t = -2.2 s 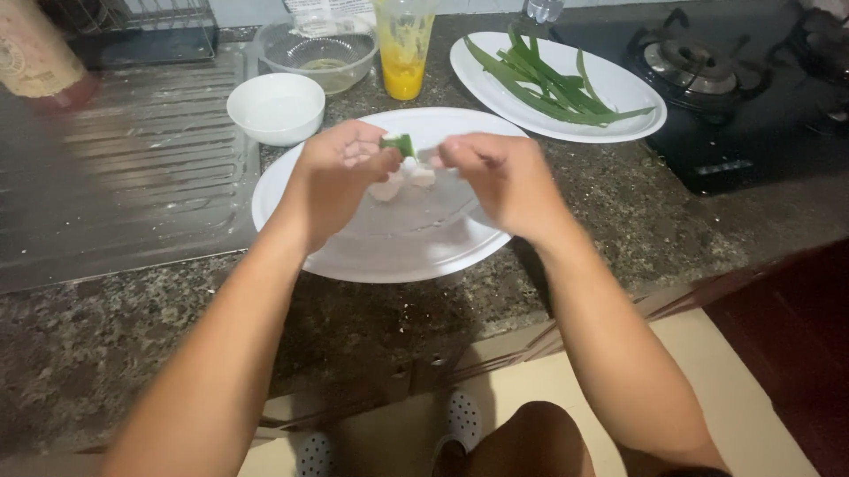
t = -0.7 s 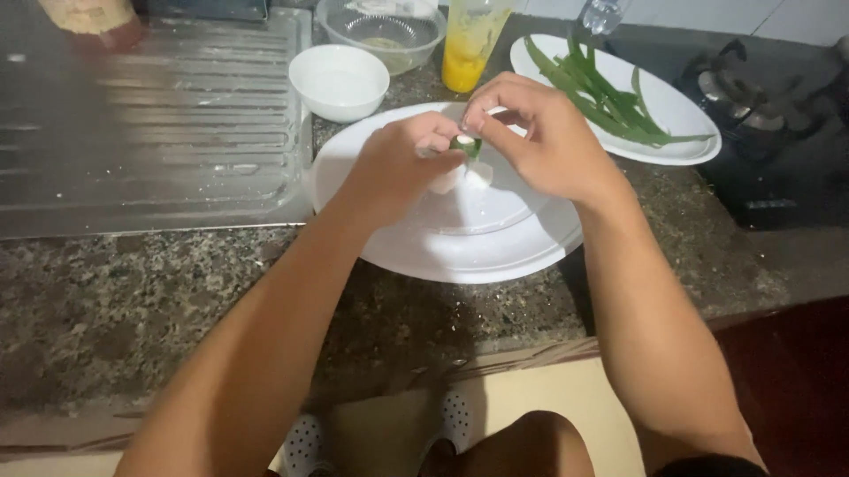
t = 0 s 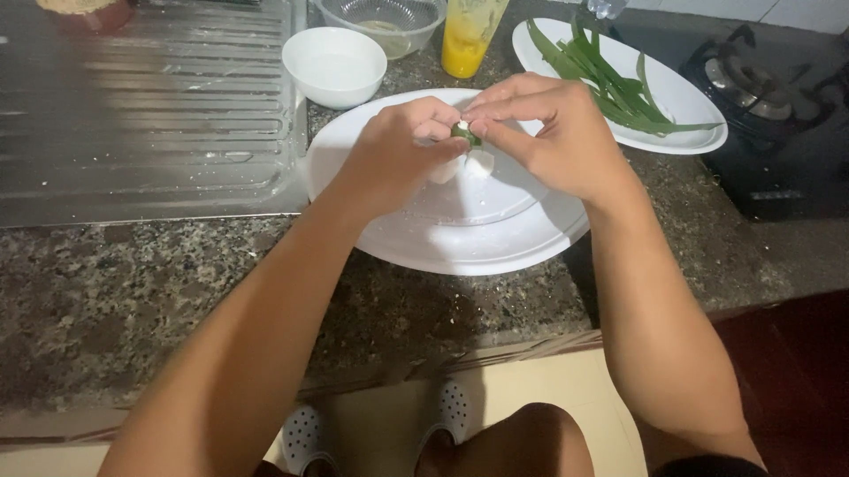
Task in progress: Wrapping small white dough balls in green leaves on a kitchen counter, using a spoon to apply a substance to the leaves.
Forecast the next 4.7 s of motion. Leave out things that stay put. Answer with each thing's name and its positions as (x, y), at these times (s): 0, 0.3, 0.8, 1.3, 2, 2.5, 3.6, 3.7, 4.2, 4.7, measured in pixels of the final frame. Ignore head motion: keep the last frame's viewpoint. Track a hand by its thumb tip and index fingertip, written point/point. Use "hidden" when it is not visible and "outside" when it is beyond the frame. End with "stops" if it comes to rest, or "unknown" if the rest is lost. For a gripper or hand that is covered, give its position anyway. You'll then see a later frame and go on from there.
leaf-wrapped dough ball: (464, 134) (464, 129) (463, 127) (463, 125) (472, 118) (471, 120) (401, 76) (390, 75) (373, 82) (375, 79)
left hand: (464, 137)/(463, 134) (460, 134)/(459, 132) (459, 131)/(457, 136) (458, 131)/(457, 131) (462, 121)/(462, 121) (467, 118)/(431, 139) (402, 70)/(391, 100) (390, 72)/(364, 101) (381, 82)/(371, 104) (380, 78)/(350, 106)
right hand: (471, 125)/(463, 123) (481, 131)/(459, 106) (485, 133)/(461, 108) (481, 138)/(461, 109) (469, 148)/(463, 105) (455, 142)/(453, 106) (512, 141)/(532, 115) (504, 146)/(524, 109) (473, 114)/(462, 114) (438, 116)/(420, 135)

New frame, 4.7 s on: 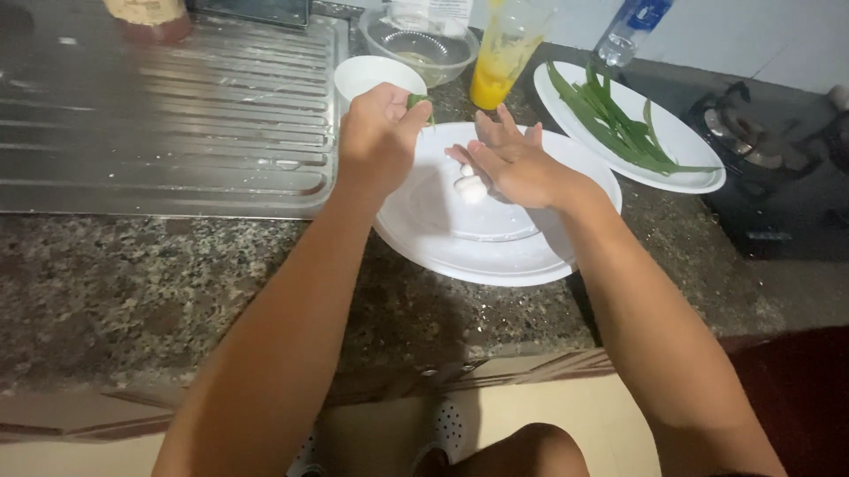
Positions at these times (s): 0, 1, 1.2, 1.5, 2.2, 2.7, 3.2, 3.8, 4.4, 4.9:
leaf-wrapped dough ball: (419, 106) (456, 88) (462, 88) (463, 87) (475, 97) (505, 153) (489, 186) (506, 151) (502, 141) (465, 157)
left hand: (423, 105)/(395, 127) (461, 88)/(467, 84) (460, 89)/(452, 106) (460, 85)/(468, 92) (472, 100)/(472, 112) (509, 169)/(502, 155) (483, 197)/(474, 179) (520, 165)/(510, 159) (518, 151)/(515, 151) (482, 151)/(468, 150)
right hand: (472, 142)/(448, 157) (455, 149)/(466, 84) (455, 141)/(487, 70) (459, 146)/(480, 78) (469, 153)/(492, 95) (487, 184)/(492, 152) (501, 205)/(501, 189) (488, 177)/(490, 141) (483, 168)/(490, 109) (494, 283)/(522, 235)

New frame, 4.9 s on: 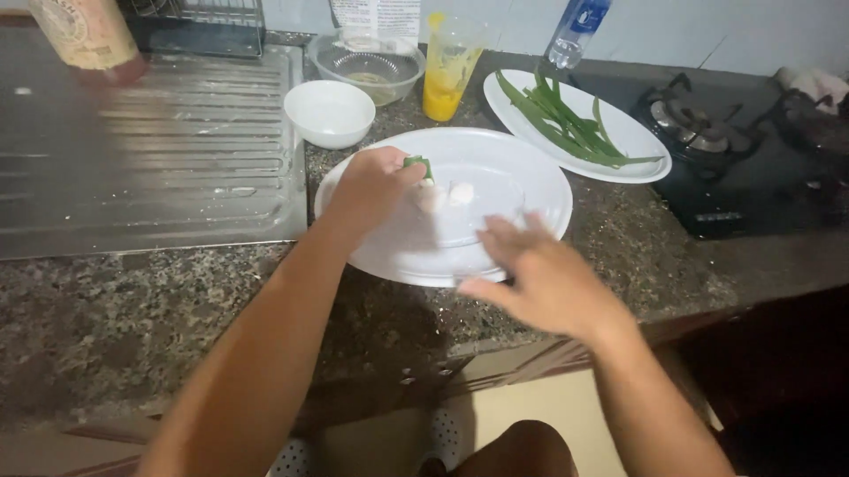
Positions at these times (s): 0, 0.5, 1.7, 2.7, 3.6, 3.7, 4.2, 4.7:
leaf-wrapped dough ball: (418, 168) (415, 168) (460, 201) (429, 181) (426, 176) (423, 173) (426, 173) (427, 140)
left hand: (432, 161)/(420, 162) (422, 167)/(394, 172) (462, 204)/(456, 205) (430, 192)/(414, 204) (406, 201)/(412, 196) (428, 167)/(425, 181) (418, 165)/(418, 175) (413, 131)/(424, 137)
right hand: (447, 286)/(477, 238) (382, 302)/(363, 257) (453, 212)/(447, 188) (432, 306)/(418, 267) (467, 273)/(441, 239) (468, 274)/(441, 241) (452, 261)/(445, 250) (452, 143)/(466, 117)

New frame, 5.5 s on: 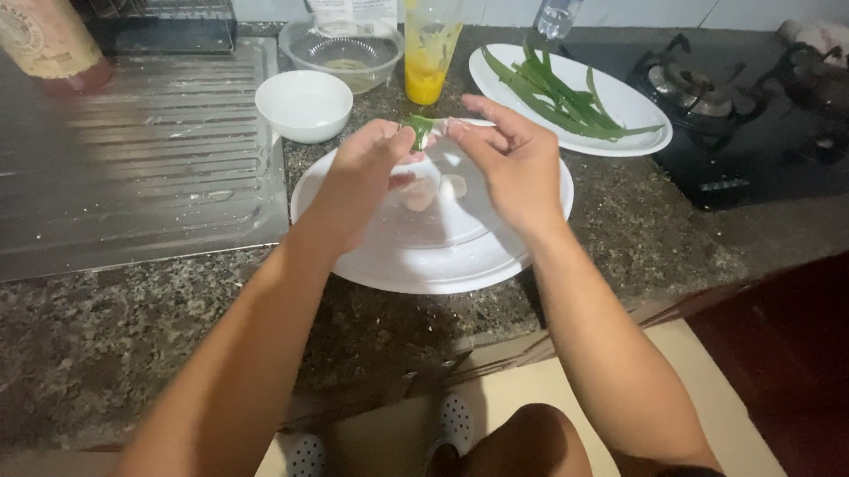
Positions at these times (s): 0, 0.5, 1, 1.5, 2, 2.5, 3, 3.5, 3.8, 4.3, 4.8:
leaf-wrapped dough ball: (419, 131) (459, 217) (472, 228) (465, 188) (466, 159) (491, 135) (418, 142) (385, 169) (383, 171) (351, 218) (362, 229)
left hand: (412, 123)/(417, 146) (446, 223)/(445, 217) (467, 233)/(465, 228) (459, 199)/(464, 190) (454, 179)/(457, 164) (373, 92)/(381, 96) (330, 178)/(324, 180) (334, 164)/(324, 167) (324, 167)/(323, 168) (327, 166)/(321, 166) (326, 167)/(314, 173)
right hand: (445, 132)/(459, 96) (480, 197)/(470, 192) (481, 189)/(472, 189) (494, 173)/(479, 170) (480, 176)/(473, 170) (498, 138)/(494, 134) (429, 146)/(415, 138) (386, 172)/(373, 165) (394, 176)/(379, 165) (353, 225)/(347, 218) (366, 232)/(365, 236)

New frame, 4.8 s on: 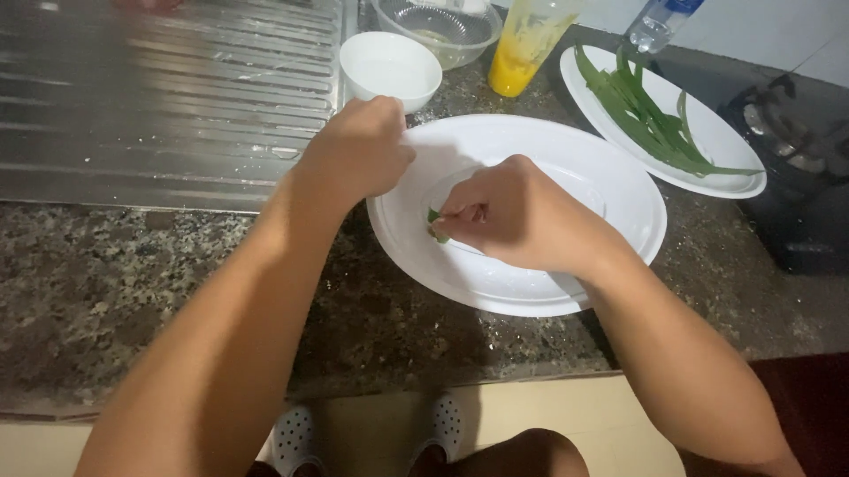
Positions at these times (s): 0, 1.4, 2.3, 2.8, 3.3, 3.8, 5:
leaf-wrapped dough ball: (436, 224) (521, 91) (511, 116) (504, 138) (507, 140) (507, 141) (508, 98)
thin green leaf strip: hidden hidden hidden (673, 138) (676, 137) (681, 123) (679, 88)
left hand: (398, 146)/(384, 149) (516, 104)/(502, 81) (505, 132)/(510, 120) (496, 145)/(494, 143) (495, 148)/(494, 153) (497, 144)/(502, 141) (510, 110)/(496, 99)
right hand: (442, 228)/(436, 232) (539, 105)/(525, 104) (703, 130)/(702, 124) (697, 148)/(704, 153) (702, 144)/(702, 148) (704, 141)/(706, 143) (743, 22)/(718, 32)

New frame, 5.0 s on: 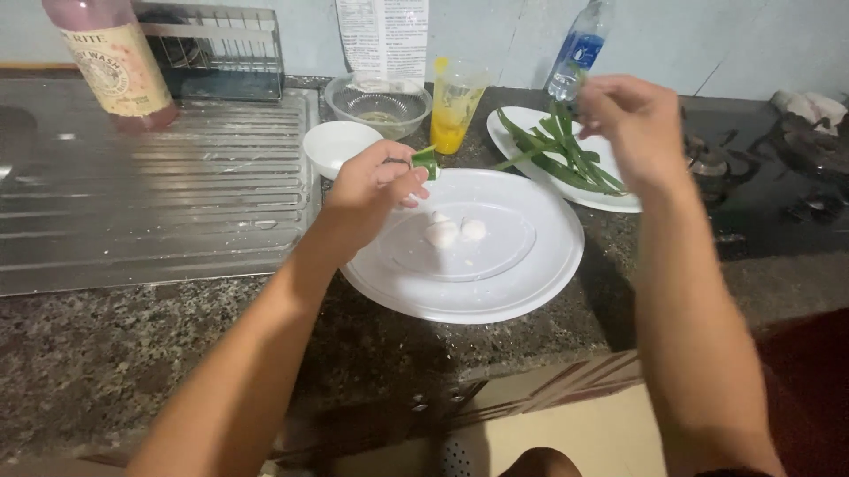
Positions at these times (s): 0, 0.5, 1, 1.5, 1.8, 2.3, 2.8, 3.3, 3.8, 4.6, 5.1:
leaf-wrapped dough ball: (424, 163) (415, 151) (396, 140) (360, 113) (363, 116) (424, 136) (430, 142) (401, 135) (438, 173) (439, 193) (433, 200)
thin green leaf strip: (554, 136) (649, 93) (524, 66) (514, 182) (512, 194) (497, 145) (441, 193) (439, 182) (437, 167) (458, 176) (463, 180)
left hand: (422, 172)/(420, 163) (411, 158)/(410, 152) (399, 153)/(391, 140) (361, 125)/(351, 110) (365, 128)/(352, 111) (422, 153)/(411, 132) (429, 147)/(424, 139) (403, 146)/(392, 134) (450, 177)/(438, 170) (445, 201)/(439, 188) (437, 203)/(442, 196)
right hand: (581, 89)/(569, 96) (667, 132)/(667, 120) (547, 95)/(540, 110) (541, 164)/(537, 177) (540, 173)/(541, 187) (512, 135)/(505, 139) (445, 160)/(436, 152) (423, 194)/(413, 183) (462, 164)/(451, 149) (470, 145)/(454, 143) (469, 151)/(452, 152)

